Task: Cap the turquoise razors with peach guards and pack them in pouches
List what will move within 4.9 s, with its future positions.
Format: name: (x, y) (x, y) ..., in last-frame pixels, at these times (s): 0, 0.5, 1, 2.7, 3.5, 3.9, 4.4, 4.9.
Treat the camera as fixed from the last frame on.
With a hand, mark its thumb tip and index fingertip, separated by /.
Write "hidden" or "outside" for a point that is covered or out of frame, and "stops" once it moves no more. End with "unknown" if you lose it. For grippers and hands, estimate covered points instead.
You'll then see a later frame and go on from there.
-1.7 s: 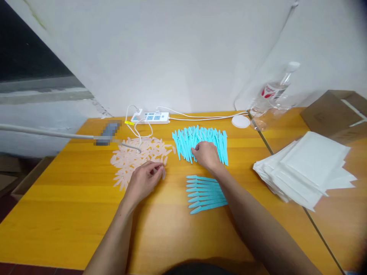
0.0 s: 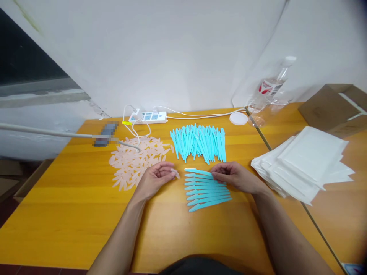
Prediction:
turquoise razor: (203, 173) (204, 174) (203, 174) (205, 176) (215, 175) (212, 155) (257, 217) hidden
turquoise razor: (204, 177) (204, 177) (204, 177) (204, 177) (204, 177) (204, 177) (208, 179) (213, 180)
white padded pouch: (314, 154) (314, 154) (314, 154) (271, 172) (253, 224) (254, 208) (254, 202) (253, 203)
peach razor guard: (175, 173) (181, 172) (188, 172) (192, 176) hidden hidden hidden hidden
left hand: (176, 175)/(174, 169) (177, 178)/(179, 175) (187, 175)/(189, 170) (259, 183)/(251, 167) (212, 172)/(212, 177) (210, 160)/(213, 154) (230, 194)/(238, 186) (210, 174)/(211, 178)
right hand: (213, 174)/(213, 178) (214, 174)/(215, 180) (210, 174)/(210, 179) (258, 203)/(257, 195) (258, 233)/(242, 200) (258, 221)/(249, 187) (246, 211)/(246, 178) (254, 214)/(247, 183)

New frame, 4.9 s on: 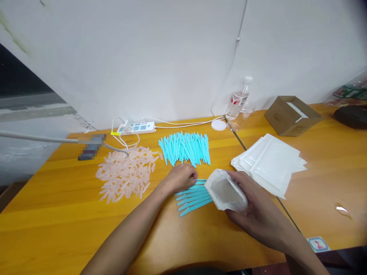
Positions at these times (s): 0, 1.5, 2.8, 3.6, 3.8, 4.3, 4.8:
turquoise razor: (198, 183) (175, 168) hidden hidden hidden hidden hidden
turquoise razor: (195, 188) hidden (207, 155) hidden hidden hidden hidden
turquoise razor: (195, 192) hidden hidden (199, 189) (196, 184) (214, 185) hidden
white padded pouch: (226, 192) (215, 187) (224, 186) (236, 179) (239, 179) (223, 183) (232, 179)
left hand: (195, 175)/(197, 179) (187, 182)/(151, 149) (202, 173)/(203, 159) (193, 188)/(195, 190) (190, 183)/(194, 185) (212, 192)/(215, 159) unknown
right hand: (231, 203)/(222, 177) (217, 200)/(210, 167) (217, 198)/(211, 164) (227, 195)/(228, 159) (229, 195)/(228, 161) (219, 198)/(212, 160) (228, 196)/(224, 161)

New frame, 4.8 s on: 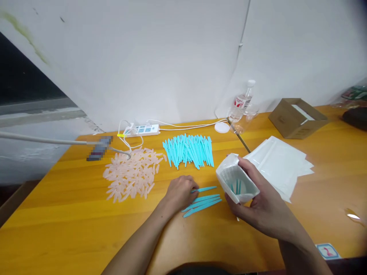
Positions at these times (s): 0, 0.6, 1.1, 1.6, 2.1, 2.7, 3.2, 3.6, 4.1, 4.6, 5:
turquoise razor: (204, 198) (205, 194) (205, 192) (178, 167) hidden hidden hidden hidden hidden hidden hidden
turquoise razor: (202, 202) (202, 202) (202, 202) (202, 202) (202, 202) (178, 171) hidden hidden hidden hidden hidden
turquoise razor: (202, 207) (202, 207) (202, 207) (202, 207) (202, 207) (202, 207) (202, 207) (204, 222) (195, 223) (151, 178) hidden
white padded pouch: (236, 180) (226, 185) (238, 188) (235, 190) (235, 188) (235, 199) (233, 195) (235, 200) (234, 196) (224, 187) (212, 182)
right hand: (233, 197)/(227, 162) (225, 202)/(217, 164) (233, 205)/(228, 165) (232, 208)/(228, 166) (229, 206)/(226, 164) (232, 215)/(226, 169) (235, 213)/(228, 167) (231, 215)/(229, 169) (233, 214)/(229, 169) (221, 207)/(219, 161) (200, 205)/(220, 152)

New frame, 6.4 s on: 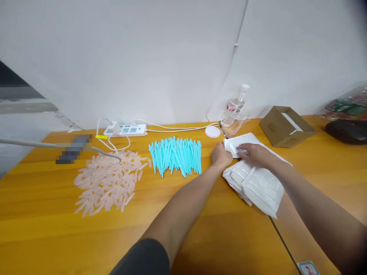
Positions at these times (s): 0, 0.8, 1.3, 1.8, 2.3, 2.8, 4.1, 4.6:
white padded pouch: (252, 149) (236, 148) stops
turquoise razor: hidden (178, 162) (172, 167) (171, 201) (176, 196) (176, 195) (176, 202) (178, 203)
peach razor guard: hidden hidden hidden (147, 210) (159, 213) (152, 207) (162, 204) (163, 207)
right hand: (240, 152)/(237, 149) (178, 167)/(182, 166) (174, 175)/(178, 178) (177, 200)/(181, 206) (183, 196)/(185, 201) (184, 196)/(187, 197) (183, 196)/(185, 201) (171, 163)/(174, 167)

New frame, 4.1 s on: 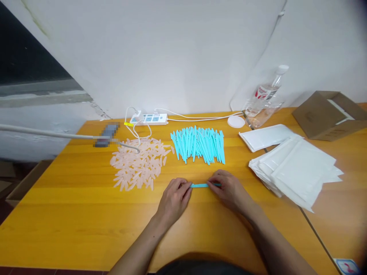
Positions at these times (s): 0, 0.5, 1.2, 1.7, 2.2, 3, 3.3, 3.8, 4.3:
turquoise razor: hidden (196, 150) (201, 176) (202, 179) (202, 180) (205, 183) stops
turquoise razor: hidden hidden hidden hidden hidden (204, 148) (205, 147) (204, 173) (205, 174)
peach razor guard: hidden hidden (169, 182) (179, 177) (187, 181) (190, 185) stops
peach razor guard: hidden hidden hidden hidden hidden hidden (157, 172) (164, 173) (171, 173)
left hand: (190, 190)/(195, 184) (168, 188)/(171, 181) (167, 186)/(170, 185) (176, 180)/(179, 177) (188, 182)/(190, 179) (183, 184)/(186, 177) (154, 176)/(157, 172) (162, 173)/(163, 174) (171, 177)/(174, 174)
right hand: (209, 180)/(210, 185) (194, 149)/(197, 154) (210, 178)/(209, 184) (211, 179)/(210, 185) (209, 179)/(207, 184) (204, 153)/(206, 154) (211, 153)/(210, 157) (210, 172)/(212, 178) (211, 173)/(212, 179)

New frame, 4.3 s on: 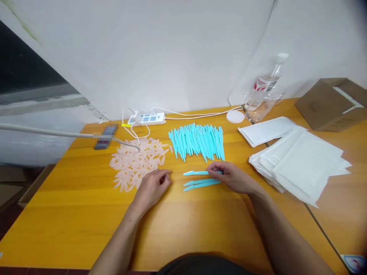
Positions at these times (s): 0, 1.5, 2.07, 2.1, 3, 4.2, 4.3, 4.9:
turquoise razor: (202, 173) (202, 180) stops
turquoise razor: hidden (202, 149) (203, 141) (202, 140) (203, 171) (201, 175) stops
peach razor guard: (170, 173) hidden (187, 181) stops
peach razor guard: hidden hidden hidden hidden (170, 170) (188, 176) stops
left hand: (169, 177)/(172, 174) (191, 186)/(194, 177) (156, 170)/(157, 171) (156, 170)/(157, 171) (168, 174)/(171, 174) (185, 175)/(188, 175) (187, 177)/(191, 172) (192, 188)/(195, 172)
right hand: (208, 171)/(210, 177) (203, 151)/(206, 150) (207, 147)/(206, 151) (207, 147)/(206, 151) (210, 170)/(211, 174) (206, 172)/(206, 177) (206, 172)/(206, 177) (208, 147)/(210, 149)

